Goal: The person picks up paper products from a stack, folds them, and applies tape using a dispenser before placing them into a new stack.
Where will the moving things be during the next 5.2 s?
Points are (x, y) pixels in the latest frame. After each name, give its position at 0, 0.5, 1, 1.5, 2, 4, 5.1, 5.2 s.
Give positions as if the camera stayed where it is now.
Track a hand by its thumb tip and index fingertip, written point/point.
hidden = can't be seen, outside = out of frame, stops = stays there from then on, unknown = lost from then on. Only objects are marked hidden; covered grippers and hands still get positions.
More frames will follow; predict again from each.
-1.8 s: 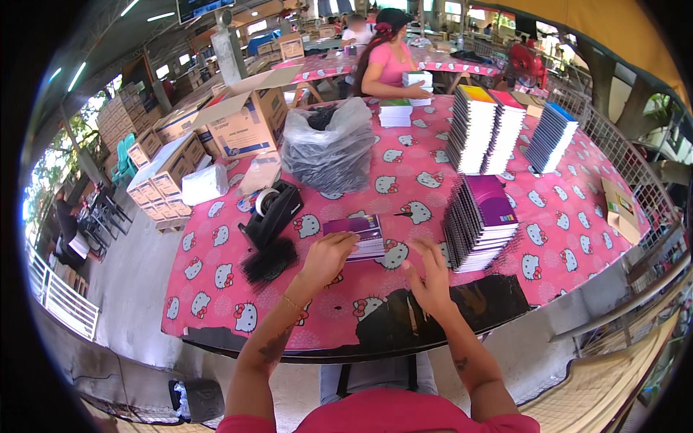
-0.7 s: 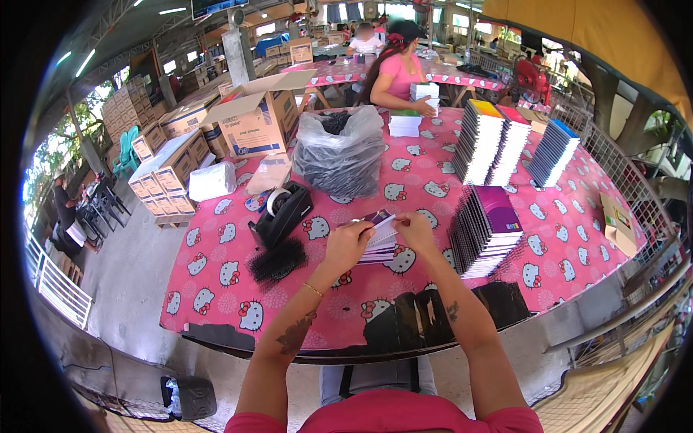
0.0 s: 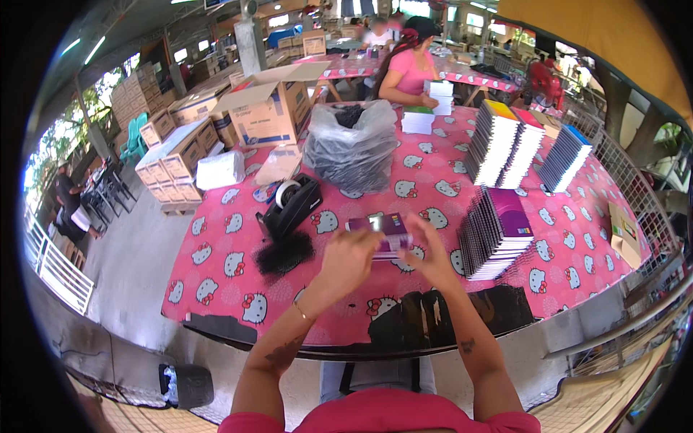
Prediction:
purple notebook: (379, 242) (386, 284) (381, 285) (380, 287) (382, 289) (373, 296) (388, 298) (391, 295)
black spiral coil: hidden hidden (341, 272) (340, 273) (355, 266) (377, 286) hidden hidden
left hand: (373, 249)/(377, 240) (317, 271)/(311, 252) (338, 282)/(338, 271) (343, 281)/(343, 271) (371, 304)/(357, 271) (401, 332)/(397, 297) (395, 295)/(392, 288) (397, 296)/(394, 290)
right hand: (402, 248)/(411, 216) (397, 288)/(397, 276) (391, 291)/(385, 278) (391, 292)/(384, 280) (388, 291)/(385, 277) (386, 302)/(381, 290) (404, 296)/(405, 289) (403, 293)/(405, 286)

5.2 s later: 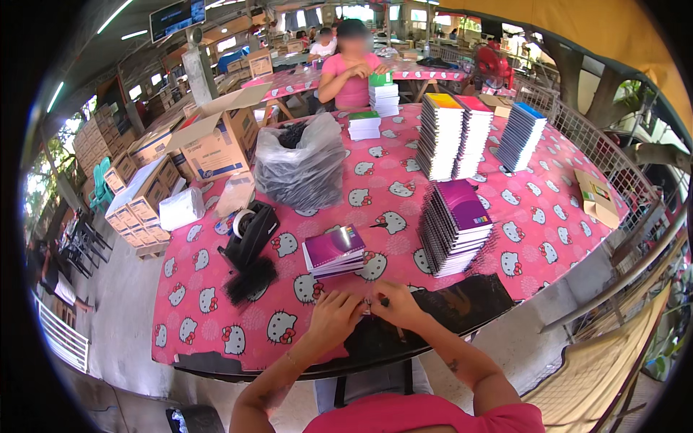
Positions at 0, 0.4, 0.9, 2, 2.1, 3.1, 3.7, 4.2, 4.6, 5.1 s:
purple notebook: (360, 306) (437, 220) (465, 203) stops
purple notebook: (334, 246) (334, 246) (334, 246) (329, 243) (329, 243) (353, 308) (364, 307) (356, 303) stops
black spiral coil: hidden hidden hidden hidden hidden hidden hidden (258, 285) (302, 297) (313, 295)
left hand: (364, 307)/(359, 301) (446, 241)/(447, 218) (439, 171)/(435, 158) (333, 260)/(331, 253) (332, 260)/(331, 253) (347, 313)/(339, 293) (266, 298)/(259, 286) (275, 292)/(273, 284) (306, 304)/(307, 295) (321, 302)/(318, 292)
right hand: (371, 303)/(371, 295) (426, 269)/(442, 230) (480, 202)/(500, 179) (358, 273)/(363, 253) (358, 272)/(363, 253) (368, 303)/(372, 287) (376, 309)/(375, 298) (370, 308)/(362, 294) stops

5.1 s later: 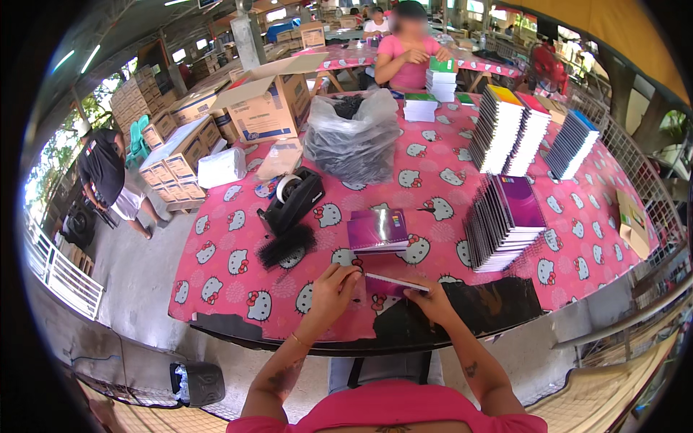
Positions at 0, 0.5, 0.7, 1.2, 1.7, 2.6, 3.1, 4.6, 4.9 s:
purple notebook: (393, 286) (400, 285) (398, 286) (404, 289) (401, 283) (396, 286) (412, 289) (519, 198) (519, 198)
left hand: (359, 279)/(358, 269) (387, 295)/(379, 262) (392, 305)/(380, 267) (404, 310)/(391, 270) (417, 310)/(410, 268) (420, 304)/(418, 282) (414, 287)/(415, 277) (436, 214)/(446, 196) (379, 246)/(384, 232)
right hand: (407, 293)/(401, 280) (411, 293)/(410, 281) (408, 292)/(407, 281) (410, 292)/(409, 285) (410, 292)/(409, 284) (413, 294)/(411, 279) (425, 289)/(424, 276) (560, 251)/(577, 229) (459, 289)/(468, 264)

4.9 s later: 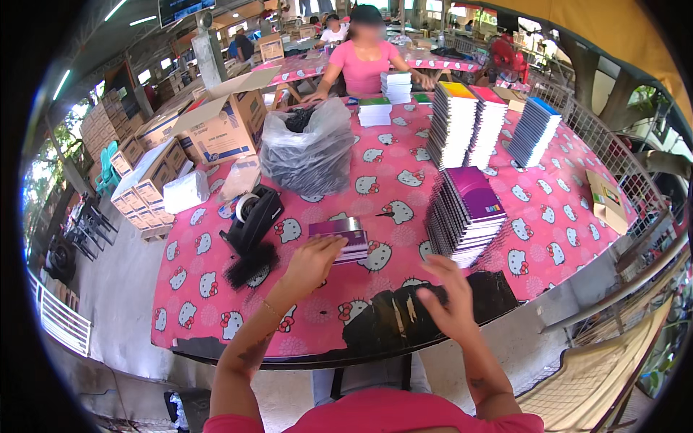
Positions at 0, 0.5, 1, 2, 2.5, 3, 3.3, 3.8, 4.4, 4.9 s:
purple notebook: (337, 233) (371, 284) (366, 295) (366, 290) (366, 291) (361, 297) (360, 297) (358, 294) (353, 297) (350, 299)
black spiral coil: hidden hidden (249, 265) (315, 285) (320, 280) (332, 279) (335, 276) (339, 280) hidden hidden
left hand: (339, 255)/(343, 241) (361, 293)/(366, 280) (262, 275)/(256, 261) (324, 289)/(324, 281) (324, 286)/(324, 277) (352, 313)/(333, 281) (358, 325)/(338, 289) (368, 335)/(348, 294) (381, 316)/(362, 277) (369, 315)/(364, 289)
right hand: (420, 291)/(426, 265) (373, 293)/(378, 265) (374, 297)/(370, 285) (373, 295)/(368, 283) (373, 296)/(368, 285) (367, 300)/(364, 288) (364, 298)/(361, 285) (358, 304)/(354, 292) (361, 301)/(357, 288) (361, 309)/(356, 299)

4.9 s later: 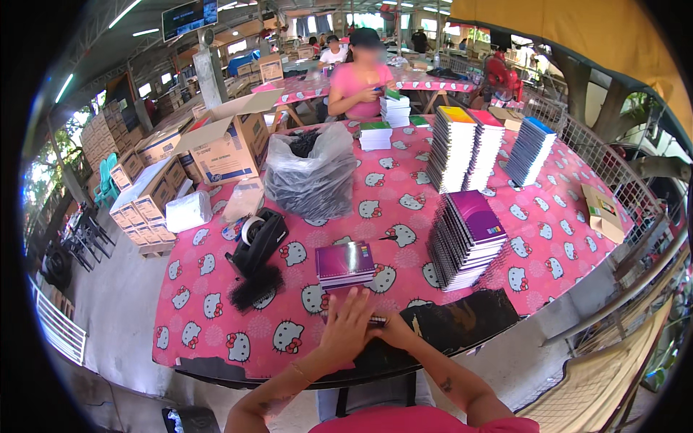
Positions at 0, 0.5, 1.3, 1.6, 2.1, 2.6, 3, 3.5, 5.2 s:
purple notebook: (356, 320) (370, 325) (369, 322) (368, 330) (472, 215) (475, 209) (481, 213) stops
purple notebook: (344, 260) (344, 260) (344, 260) (344, 260) (344, 260) (344, 260) (344, 260) (377, 307) (365, 315)
left hand: (375, 336)/(370, 310) (369, 326)/(366, 319) (371, 321)/(362, 319) (373, 322)/(362, 319) (466, 194)/(468, 173) (471, 188)/(458, 187) (431, 197)/(429, 190) (369, 307)/(373, 290) (337, 314)/(339, 300)
right hand: (367, 330)/(362, 321) (383, 327)/(381, 314) (388, 322)/(384, 313) (384, 322)/(385, 318) (489, 210)/(492, 182) (485, 219)/(490, 205) (470, 224)/(476, 219) (383, 306)/(388, 291) (377, 314)/(371, 303)

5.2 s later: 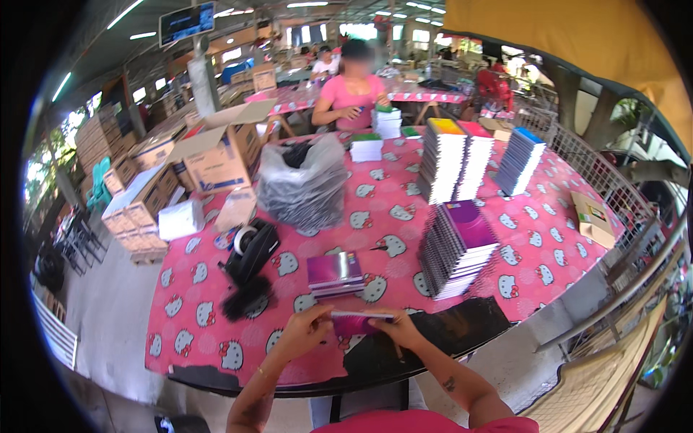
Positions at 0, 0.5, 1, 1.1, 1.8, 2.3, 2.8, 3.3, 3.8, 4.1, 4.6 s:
purple notebook: (358, 323) (364, 328) (364, 326) (362, 330) (364, 330) (366, 335) (362, 331) (366, 330) (359, 332) stops
left hand: (331, 322)/(333, 309) (337, 324)/(333, 314) (348, 328)/(336, 308) (344, 325)/(336, 306) (339, 327)/(338, 317) (340, 331)/(339, 322) (352, 344)/(330, 314) (365, 345)/(343, 308) (353, 335)/(346, 319) (356, 333)/(348, 328) (374, 338)/(354, 301)
right hand: (370, 322)/(364, 312) (370, 326)/(362, 316) (368, 325)/(364, 313) (368, 327)/(363, 315) (372, 329)/(364, 316) (372, 332)/(365, 319) (364, 327)/(360, 314) (366, 331)/(363, 316) (364, 332)/(360, 319) (362, 337)/(358, 327) (361, 336)/(357, 328)

